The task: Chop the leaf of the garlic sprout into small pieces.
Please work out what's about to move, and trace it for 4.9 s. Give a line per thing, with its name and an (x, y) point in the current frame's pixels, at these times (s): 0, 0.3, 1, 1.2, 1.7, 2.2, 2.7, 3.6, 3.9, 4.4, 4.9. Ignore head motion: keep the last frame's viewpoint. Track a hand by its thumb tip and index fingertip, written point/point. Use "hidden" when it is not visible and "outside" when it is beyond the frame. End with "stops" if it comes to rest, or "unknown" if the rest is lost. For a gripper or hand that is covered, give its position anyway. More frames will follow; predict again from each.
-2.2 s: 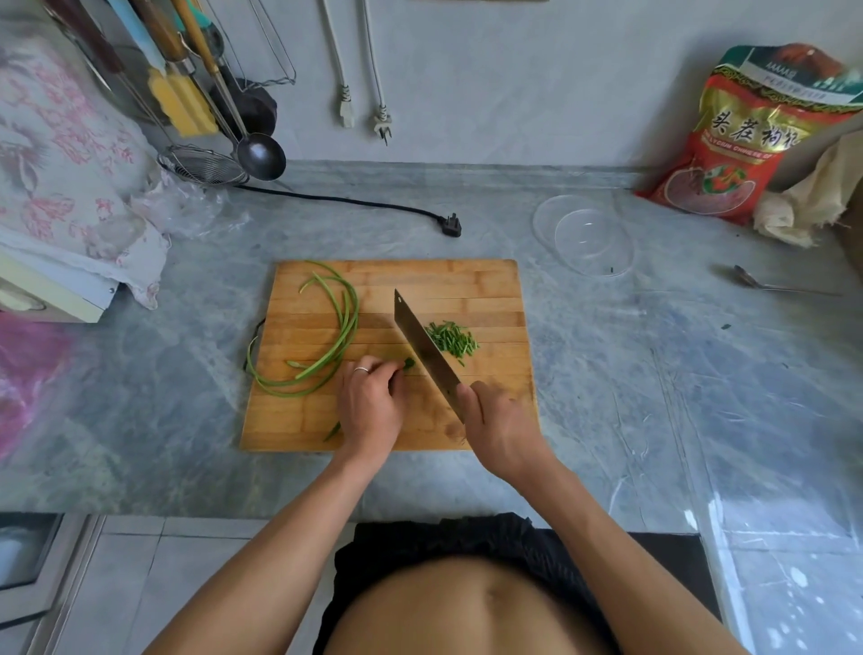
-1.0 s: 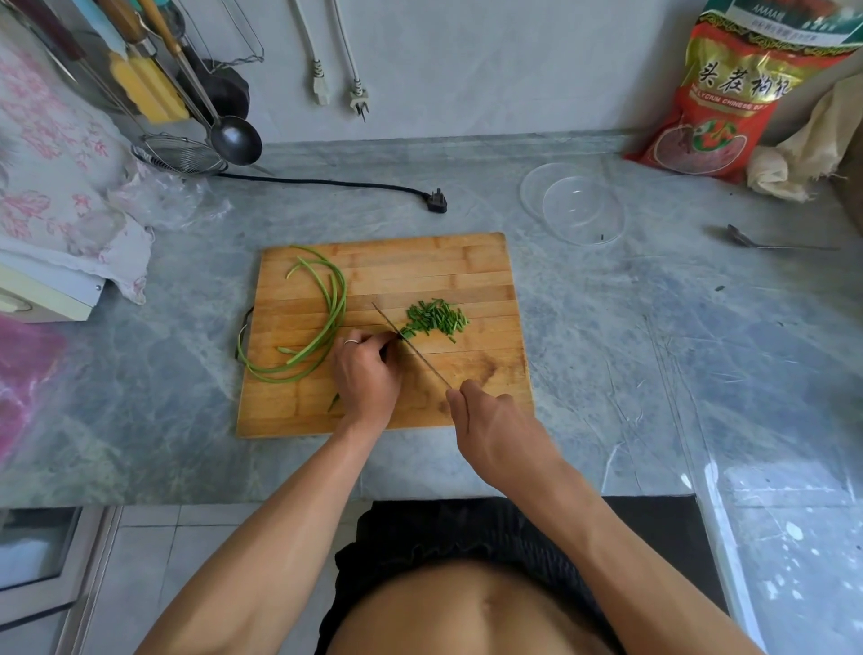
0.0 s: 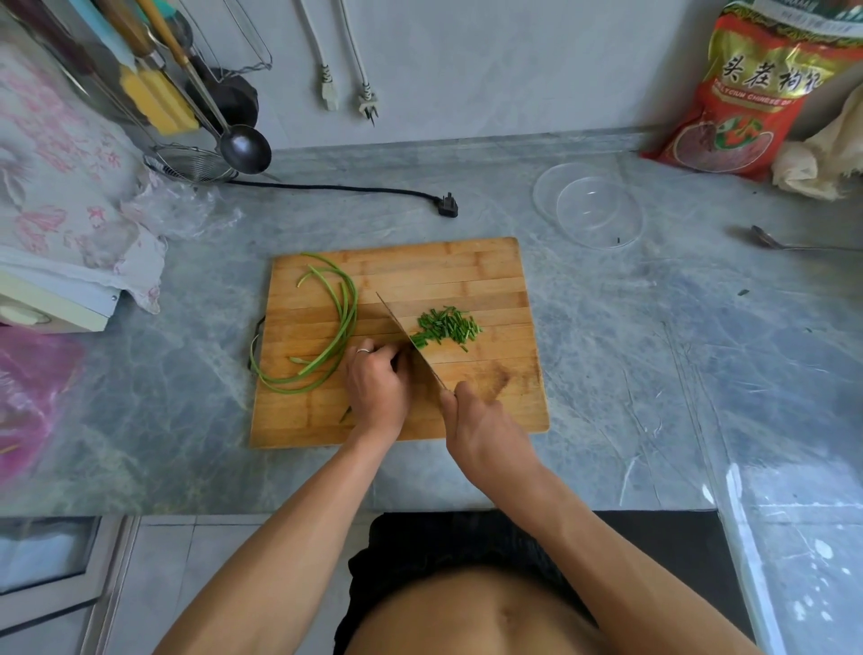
steel cleaver: (421, 354) (426, 351) (432, 348) (416, 367) (407, 377) (402, 383) (404, 383) (408, 369) (415, 354) (399, 373) (392, 376)
left hand: (396, 355)/(403, 358) (398, 354)/(405, 354) (396, 360)/(403, 349) (396, 357)/(403, 355) (389, 362)/(399, 359) (382, 367)/(389, 362) stops
right hand: (442, 391)/(458, 413) (446, 388)/(458, 411) (458, 386)/(470, 423) (445, 408)/(461, 445) (430, 418)/(444, 452) (422, 418)/(442, 434) (426, 421)/(442, 445) (428, 397)/(437, 429) (438, 392)/(448, 425) (428, 408)/(440, 448) (414, 415)/(427, 446)

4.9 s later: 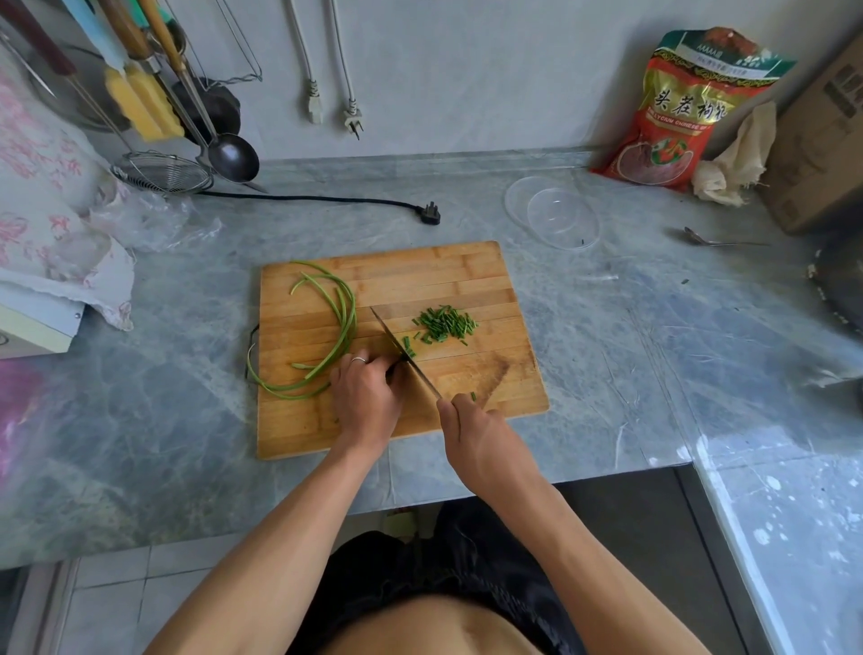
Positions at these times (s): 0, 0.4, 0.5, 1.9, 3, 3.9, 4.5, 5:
steel cleaver: (415, 366) (415, 365) (410, 357) (413, 313) (415, 334) (427, 357) (429, 377) (419, 368)
right hand: (442, 400)/(454, 429) (443, 403)/(456, 425) (435, 391)/(449, 414) (437, 329)/(435, 361) (442, 341)/(445, 379) (457, 392)/(471, 423) (453, 409)/(465, 437) (439, 402)/(452, 426)

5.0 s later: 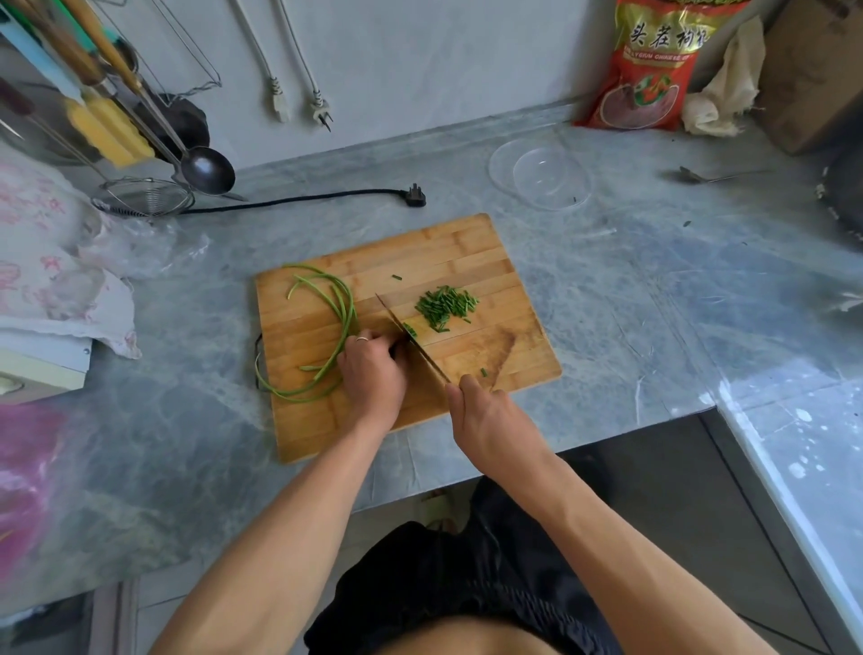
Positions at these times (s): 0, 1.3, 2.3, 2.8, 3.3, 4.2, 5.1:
steel cleaver: (422, 352) (432, 352) (418, 357) (415, 357) (403, 313) (427, 310) (410, 336)
short bunch of green garlic sprout leaves: (401, 339) (404, 341) (397, 348) (398, 352) (401, 352) (395, 357) (395, 362)
left hand: (389, 353)/(397, 351) (393, 349)/(402, 346) (391, 358)/(390, 362) (392, 357)/(392, 363) (395, 357)/(401, 359) (392, 368)/(394, 363) (388, 371)/(390, 366)
right hand: (447, 383)/(464, 405) (459, 376)/(472, 407) (451, 387)/(469, 418) (440, 389)/(454, 410) (427, 322)/(428, 351) (453, 325)/(454, 351) (440, 345)/(449, 382)

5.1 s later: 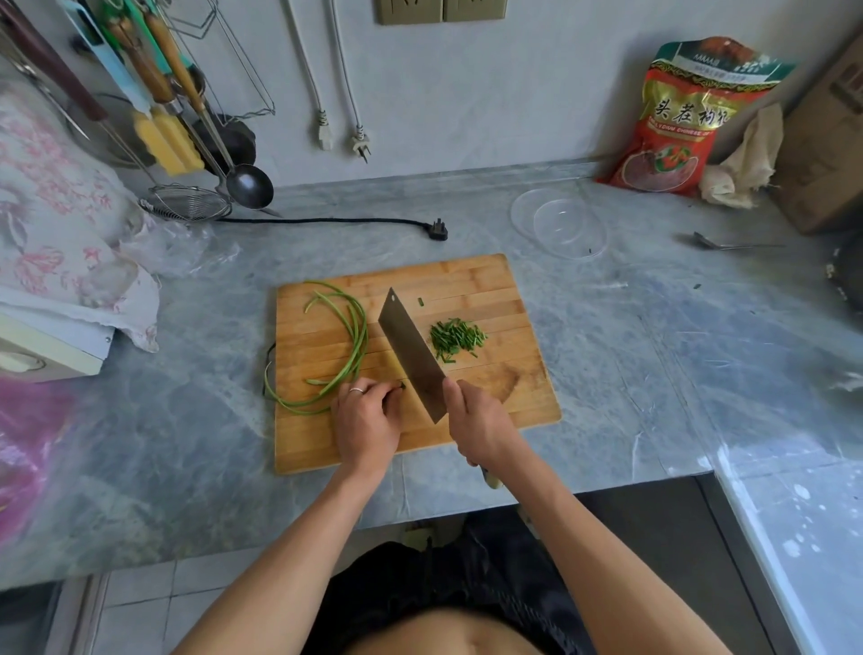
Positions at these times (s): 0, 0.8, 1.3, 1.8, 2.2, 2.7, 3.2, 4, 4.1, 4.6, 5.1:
steel cleaver: (419, 363) (441, 360) (425, 371) (426, 388) (427, 389) (419, 381) (430, 392) (447, 373) (440, 378) (436, 387) (433, 395)
short bunch of green garlic sprout leaves: (401, 386) (416, 372) stops
left hand: (392, 394)/(395, 390) (409, 379)/(407, 377) (407, 378)/(411, 376) (403, 379)/(406, 379) (398, 382)/(400, 383) (397, 384)/(400, 387) (399, 384)/(400, 388) (400, 386)/(406, 377) (400, 384)/(406, 374) (406, 381)/(409, 379) (403, 381)/(409, 381)
right hand: (447, 376)/(451, 413) (466, 381)/(472, 409) (455, 398)/(464, 423) (454, 417)/(468, 442) (452, 424)/(468, 444) (445, 419)/(461, 438) (454, 428)/(467, 443) (471, 398)/(475, 433) (467, 406)/(472, 439) (464, 419)/(476, 454) (460, 430)/(469, 458)

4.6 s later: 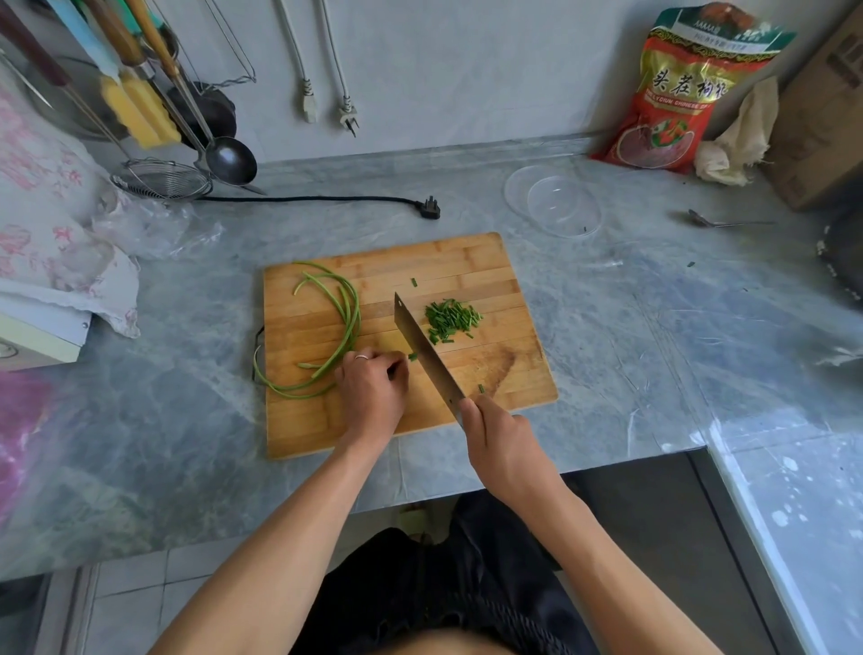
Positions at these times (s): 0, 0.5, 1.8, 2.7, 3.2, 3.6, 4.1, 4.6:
steel cleaver: (434, 367) (431, 375) (409, 360) (417, 358) (443, 350) (423, 367) (419, 370) (406, 353)
right hand: (464, 399)/(475, 434) (459, 411)/(468, 438) (431, 398)/(446, 415) (448, 382)/(465, 414) (471, 369)/(481, 405) (452, 399)/(465, 431) (448, 405)/(466, 425) (430, 389)/(446, 410)

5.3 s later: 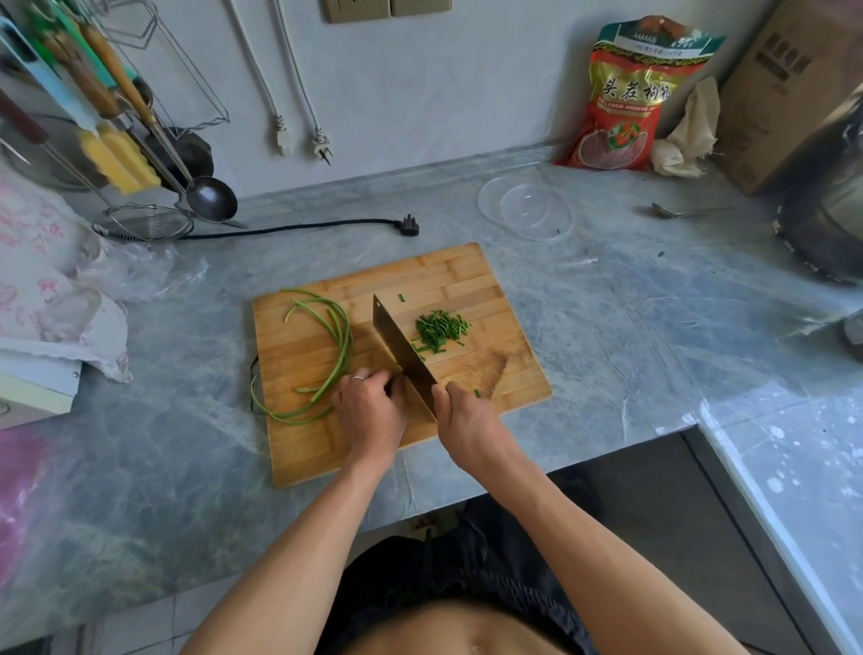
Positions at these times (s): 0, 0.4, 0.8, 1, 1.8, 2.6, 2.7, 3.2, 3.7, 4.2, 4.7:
steel cleaver: (410, 362) (433, 347) (417, 360) (417, 371) (406, 387) (409, 374) (418, 367) (421, 365) (402, 386) (397, 396) (400, 389)
short bunch of green garlic sprout leaves: (398, 375) (400, 374) (399, 376) (397, 376) (394, 380) (391, 384) (394, 383) (387, 387) stops
left hand: (393, 380)/(397, 389) (396, 382)/(400, 379) (390, 383)/(394, 376) (390, 384)/(392, 381) (390, 387)/(392, 392) (389, 387)/(393, 390) (391, 389)/(394, 390) (375, 384)/(380, 374) (383, 391)/(384, 388) stops
right hand: (434, 383)/(443, 412) (457, 366)/(464, 400) (451, 386)/(465, 417) (451, 398)/(469, 427) (439, 419)/(457, 444) (432, 395)/(441, 422) (442, 390)/(448, 418) (449, 387)/(458, 414) (435, 415)/(452, 445) (431, 433)/(451, 449) (430, 421)/(446, 441)

